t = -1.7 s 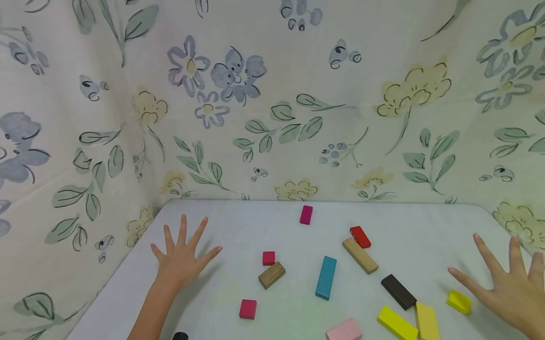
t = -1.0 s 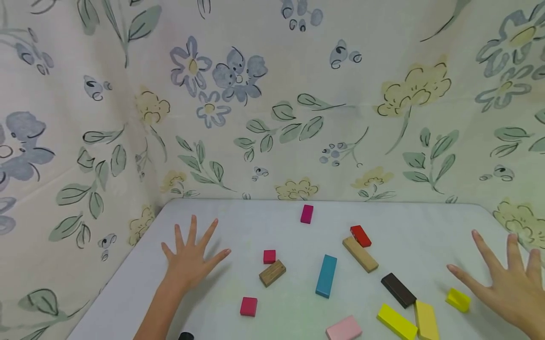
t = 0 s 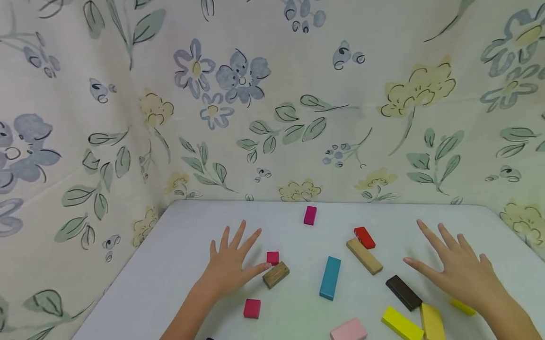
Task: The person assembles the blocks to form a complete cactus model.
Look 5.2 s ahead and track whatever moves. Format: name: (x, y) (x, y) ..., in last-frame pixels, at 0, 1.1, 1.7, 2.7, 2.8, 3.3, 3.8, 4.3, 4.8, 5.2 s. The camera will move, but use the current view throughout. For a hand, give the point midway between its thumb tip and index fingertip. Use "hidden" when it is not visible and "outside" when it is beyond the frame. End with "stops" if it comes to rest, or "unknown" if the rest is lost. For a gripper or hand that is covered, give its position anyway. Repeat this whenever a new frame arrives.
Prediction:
long blue block: (330, 278) (330, 278) (330, 278) (330, 279) (330, 279) (326, 285) (322, 293) (319, 296) (317, 302) (311, 306)
long light wooden block: (364, 256) (364, 256) (364, 256) (357, 256) (357, 256) (351, 255) (341, 255) (334, 257) (332, 257) (326, 258)
left hand: (264, 247) (313, 269) (326, 271) (329, 277) (328, 277) (326, 283) (321, 292) (319, 287) (317, 293) (312, 297)
right hand: (415, 239) (368, 246) (364, 252) (356, 252) (355, 251) (349, 250) (340, 252) (333, 251) (331, 251) (325, 253)

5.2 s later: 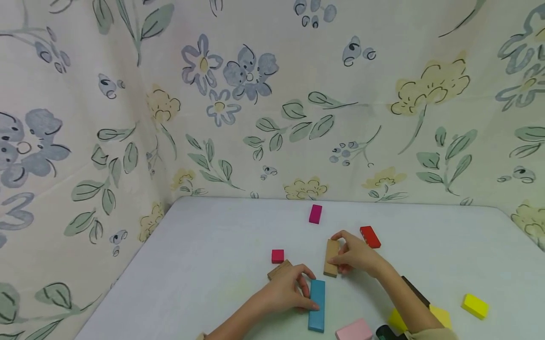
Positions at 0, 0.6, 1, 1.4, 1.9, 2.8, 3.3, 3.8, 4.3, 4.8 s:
long blue block: (317, 305) (313, 311) (314, 312) (314, 312) (313, 313) (313, 318) stops
long light wooden block: (332, 258) (322, 260) (315, 264) (314, 265) (314, 267) stops
right hand: (331, 252) (319, 255) (312, 258) (310, 261) (311, 262) (310, 268) (310, 268) (330, 261) (378, 252) (428, 246)

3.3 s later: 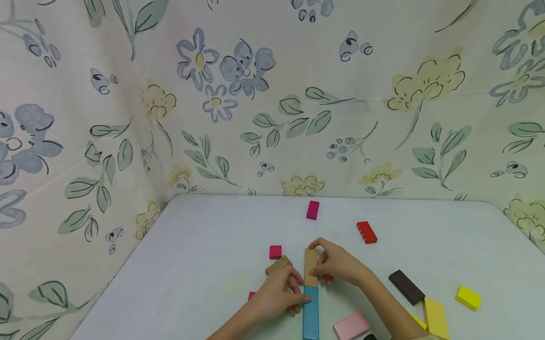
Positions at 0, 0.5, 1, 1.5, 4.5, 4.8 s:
short yellow block: (468, 298) (468, 298) (468, 298) (468, 298) (465, 282) (459, 272)
right hand: (307, 264) (328, 256) (375, 247) (423, 240) (461, 285) (457, 276)

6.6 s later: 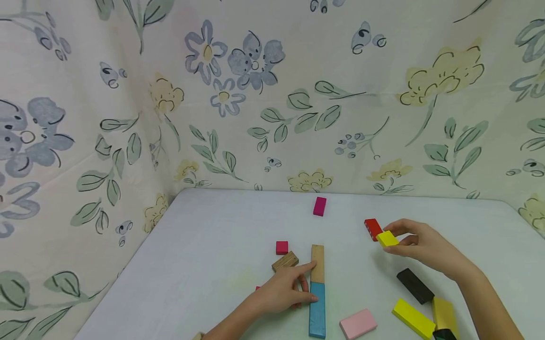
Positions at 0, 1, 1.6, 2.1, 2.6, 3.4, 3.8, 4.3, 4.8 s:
short yellow block: (387, 240) (351, 230) (335, 226) (322, 229) (317, 232) (317, 234) (317, 235) stops
right hand: (386, 242) (348, 233) (333, 229) (322, 232) (317, 236) (318, 233) (319, 235) (319, 239) (318, 241)

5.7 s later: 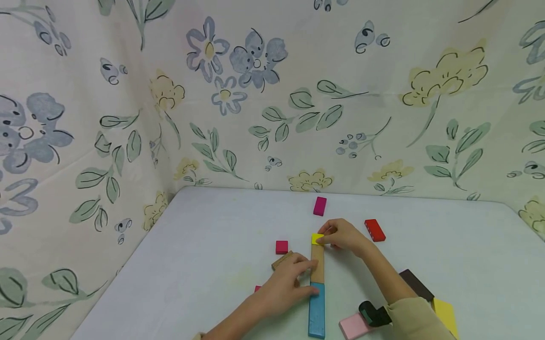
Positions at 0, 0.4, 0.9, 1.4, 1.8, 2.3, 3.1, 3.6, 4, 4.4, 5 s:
light pink block: (357, 325) (357, 325) (357, 325) (357, 325) (357, 325) (358, 326) (354, 311) (352, 290) (350, 281) (348, 273) (344, 265)
right hand: (319, 241) (321, 241) (334, 240) (344, 255) (347, 289) (351, 319) (351, 312) (348, 290) (346, 282) (343, 275) (339, 266)

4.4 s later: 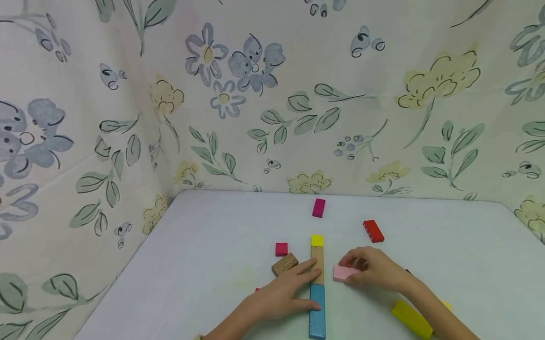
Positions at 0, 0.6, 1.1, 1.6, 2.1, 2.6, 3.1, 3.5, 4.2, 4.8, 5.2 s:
light pink block: (347, 274) (343, 266) (340, 259) (338, 256) stops
right hand: (343, 276) (339, 267) (335, 260) (334, 257) (333, 257) (332, 257) (337, 255) (349, 256) (384, 273) (400, 306) (403, 317)

